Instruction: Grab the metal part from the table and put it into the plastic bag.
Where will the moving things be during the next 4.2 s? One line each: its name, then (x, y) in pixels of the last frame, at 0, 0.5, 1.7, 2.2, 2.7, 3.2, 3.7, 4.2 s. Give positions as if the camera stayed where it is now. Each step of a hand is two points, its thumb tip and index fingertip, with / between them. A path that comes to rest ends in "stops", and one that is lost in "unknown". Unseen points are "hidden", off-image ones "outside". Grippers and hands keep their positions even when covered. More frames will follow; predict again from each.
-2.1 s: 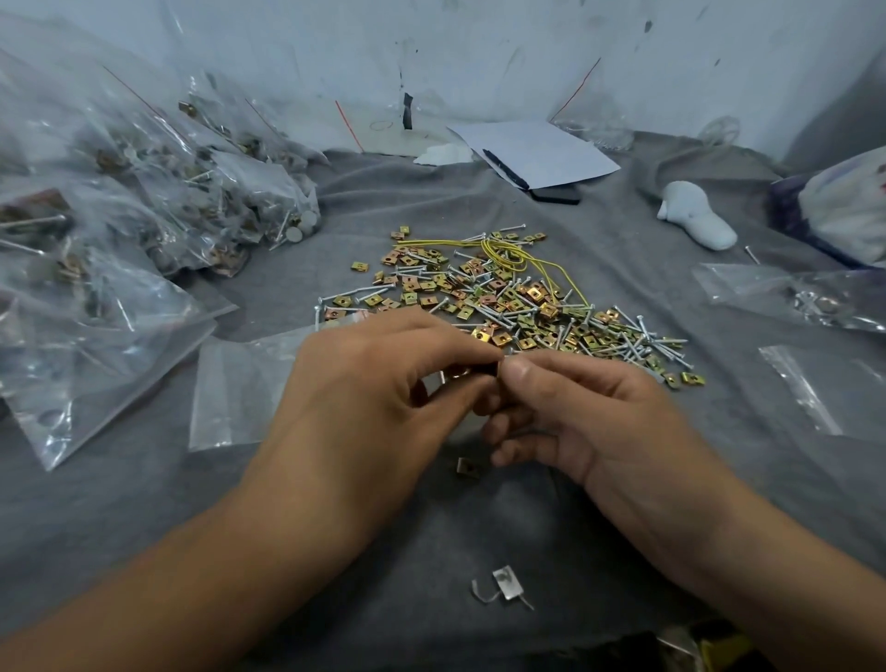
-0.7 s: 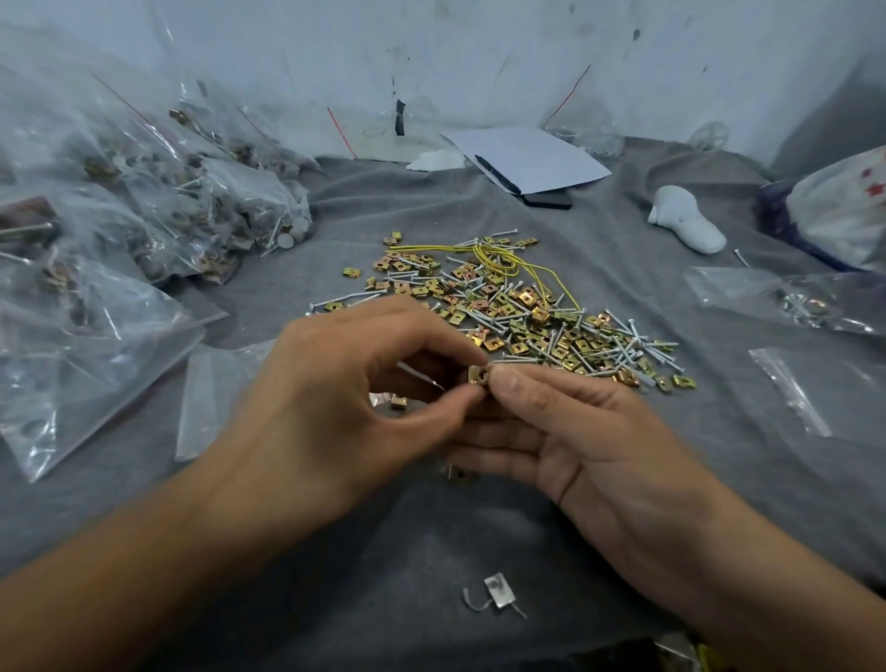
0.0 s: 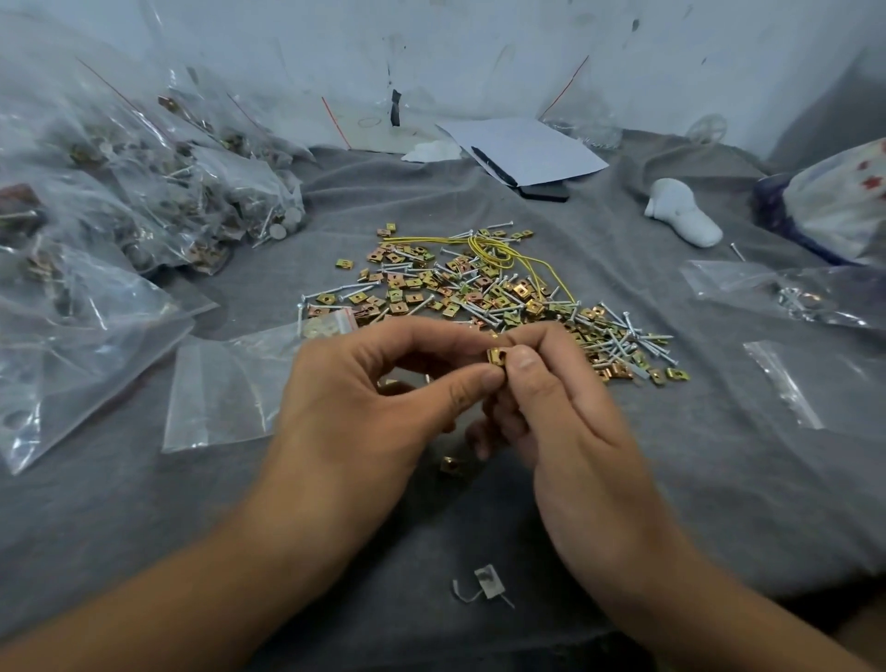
interlocked brass clip nuts: (497, 356) (496, 350) (491, 333) (486, 340) (483, 325) (480, 329) (474, 334) (479, 364)
left hand: (499, 378)/(495, 344) (497, 374)/(497, 347) (510, 377)/(486, 340) (488, 372)/(487, 347) (492, 353)/(495, 327) (470, 353)/(486, 331) (471, 356)/(482, 340) (474, 381)/(485, 361)
right hand: (510, 352)/(482, 379) (506, 344)/(479, 378) (501, 324)/(479, 369) (497, 332)/(473, 370) (500, 340)/(476, 352) (502, 364)/(499, 347) (490, 377)/(473, 316) (473, 392)/(468, 351)

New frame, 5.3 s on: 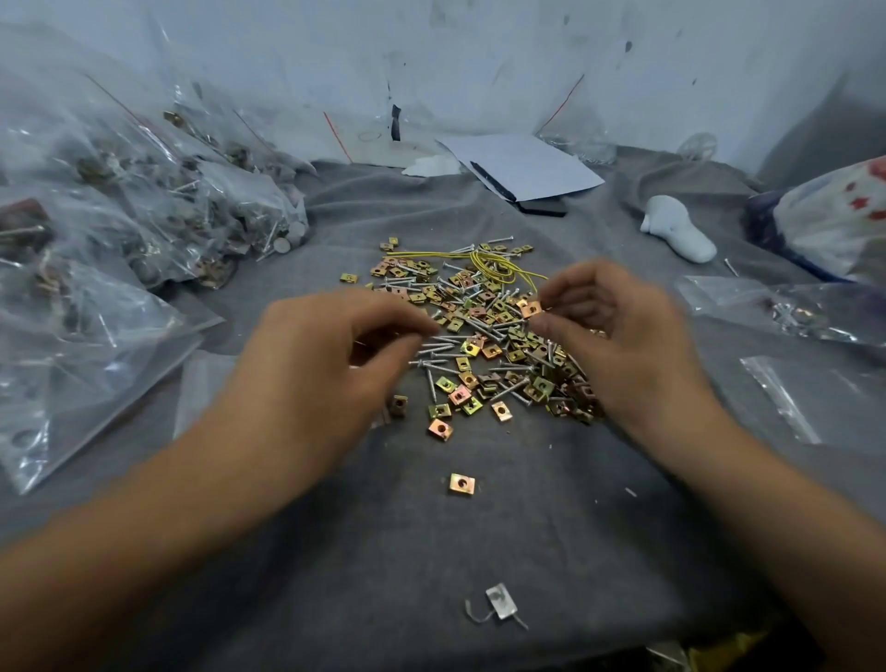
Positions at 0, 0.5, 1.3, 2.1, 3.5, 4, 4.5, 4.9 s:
interlocked brass clip nuts: (530, 309) (494, 349) (455, 364) (479, 389) (506, 386) (500, 371) (479, 392) (467, 408)
left hand: (417, 344)/(442, 326) (474, 379)/(476, 355) (450, 380)/(470, 338) (471, 390)/(472, 370) (489, 405)/(494, 375) (487, 381)/(499, 362) (500, 419)/(498, 397) (483, 440)/(466, 418)
right hand: (528, 325)/(543, 299) (502, 383)/(513, 329) (485, 386)/(449, 356) (490, 382)/(492, 415) (514, 396)/(494, 418) (511, 374)/(478, 404) (487, 397)/(479, 413) (474, 405)/(472, 437)

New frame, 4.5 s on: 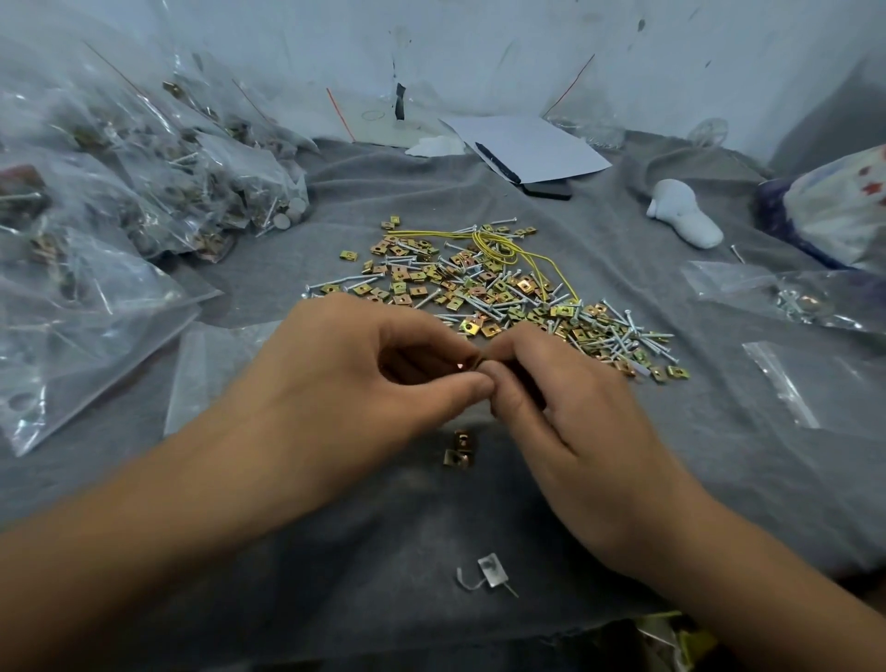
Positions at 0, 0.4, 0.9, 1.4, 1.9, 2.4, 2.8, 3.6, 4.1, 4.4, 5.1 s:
interlocked brass clip nuts: (475, 364) (462, 379) (470, 394) (492, 391) (464, 375) (466, 383) (472, 390) (485, 404) (488, 401) (485, 395) (479, 392)
left hand: (495, 390)/(494, 369) (478, 410)/(461, 389) (481, 424)/(460, 409) (480, 421)/(481, 397) (461, 390)/(443, 389) (491, 417)/(499, 392) (478, 389)/(484, 395) (507, 420)/(473, 409) (490, 413)/(496, 405) (493, 412)/(477, 396) (499, 408)/(486, 395)
right hand: (483, 369)/(475, 386) (470, 377)/(468, 409) (477, 387)/(470, 411) (489, 372)/(500, 405) (478, 372)/(464, 388) (474, 381)/(468, 390) (477, 373)/(480, 401) (485, 390)/(483, 420) (487, 382)/(491, 409) (498, 373)/(497, 414) (484, 381)/(478, 418)

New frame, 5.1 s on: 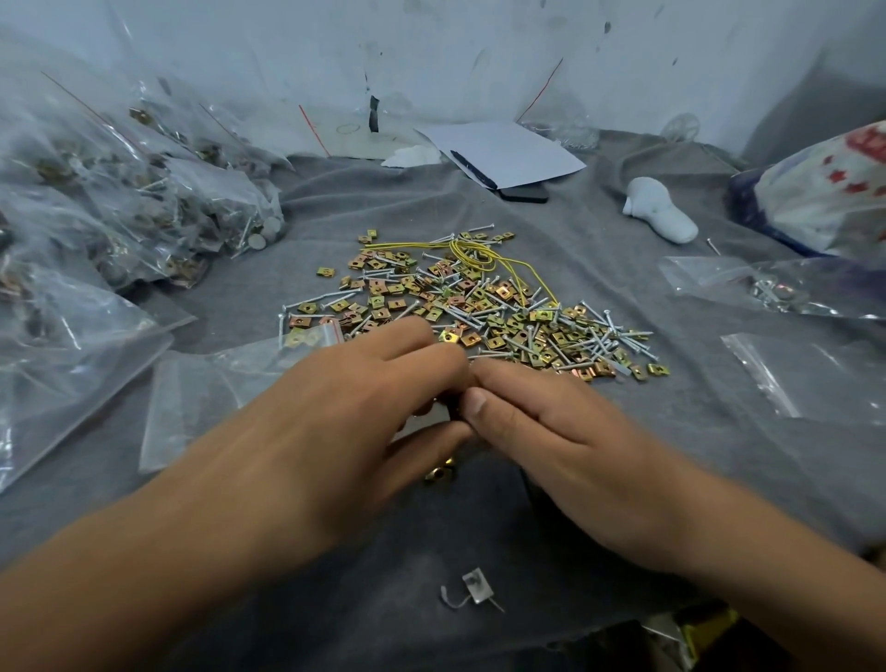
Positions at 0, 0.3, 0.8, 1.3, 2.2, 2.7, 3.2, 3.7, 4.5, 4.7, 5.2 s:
interlocked brass clip nuts: (454, 406) (451, 428) (452, 412) (453, 413) hidden hidden (458, 351) (476, 349) (460, 341) (457, 352) (460, 363)
left hand: (474, 422)/(460, 409) (448, 451)/(441, 418) (468, 418)/(434, 429) (444, 416)/(420, 424) (452, 372)/(423, 375) (450, 386)/(424, 390) (449, 370)/(468, 310) (468, 399)/(476, 351) (473, 363)/(465, 313) (463, 371)/(463, 326) (456, 408)/(459, 346)
right hand: (457, 395)/(456, 431) (461, 414)/(447, 445) (461, 394)/(474, 442) (455, 390)/(470, 434) (453, 388)/(429, 395) (457, 390)/(430, 398) (457, 390)/(462, 360) (482, 382)/(491, 319) (480, 367)/(493, 316) (495, 364)/(465, 358) (488, 380)/(471, 389)

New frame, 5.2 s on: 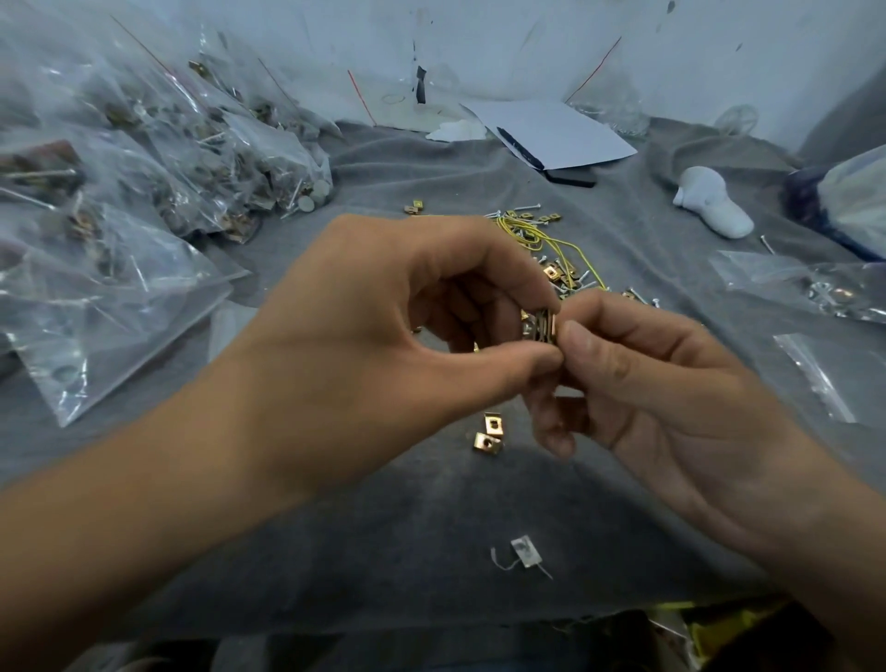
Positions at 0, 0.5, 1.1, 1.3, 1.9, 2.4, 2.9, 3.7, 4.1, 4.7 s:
interlocked brass clip nuts: (540, 327) (536, 330) (532, 340) (548, 336) (570, 315) (568, 319) (542, 345) (531, 351) (527, 354) (518, 351)
left hand: (532, 371)/(540, 309) (551, 364)/(540, 310) (539, 363)/(540, 310) (538, 368)/(558, 312) (572, 357)/(580, 297) (580, 360)/(581, 313) (561, 389)/(554, 326) (541, 422)/(556, 382) (526, 387)/(542, 340) (538, 379)/(548, 348)
right hand: (569, 346)/(548, 354) (560, 348)/(551, 355) (560, 347)/(531, 350) (567, 347)/(565, 360) (585, 335)/(573, 331) (575, 335)/(539, 328) (564, 345)/(532, 351) (542, 400)/(559, 431) (538, 368)/(536, 413) (530, 363)/(525, 372)

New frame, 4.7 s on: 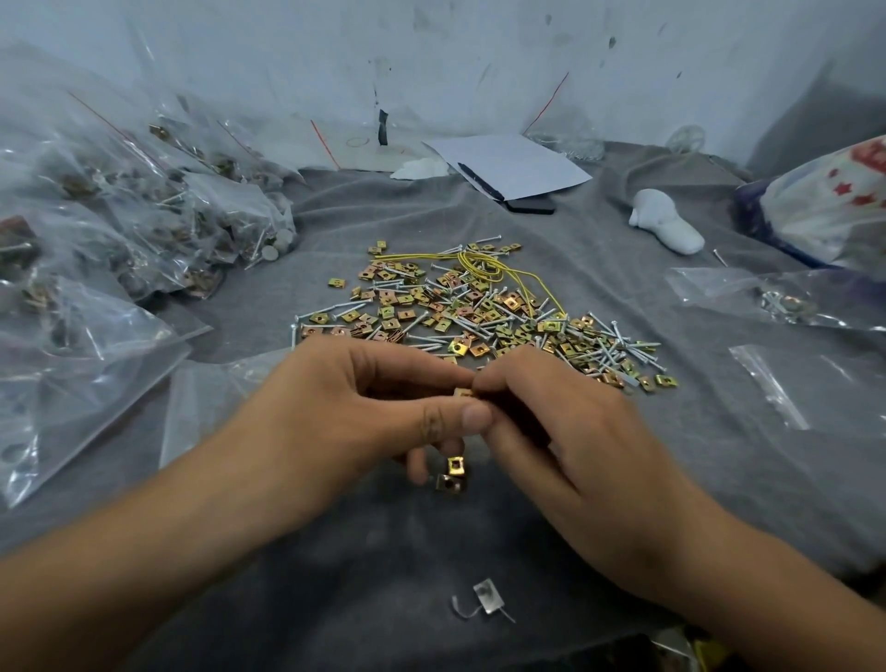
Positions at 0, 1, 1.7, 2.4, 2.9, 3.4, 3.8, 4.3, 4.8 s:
interlocked brass clip nuts: (464, 395) (454, 413) (455, 410) (457, 408) (464, 410) (456, 396) (452, 388) (455, 380) (458, 380)
left hand: (479, 425)/(493, 390) (478, 461)/(460, 417) (462, 454)/(468, 434) unknown
right hand: (478, 405)/(476, 413) (514, 389)/(502, 413) (456, 416)/(466, 467) (474, 401)/(508, 463) (475, 398)/(514, 463) (475, 403)/(543, 459) (468, 407)/(455, 387) (470, 391)/(450, 380) (465, 389)/(460, 395)

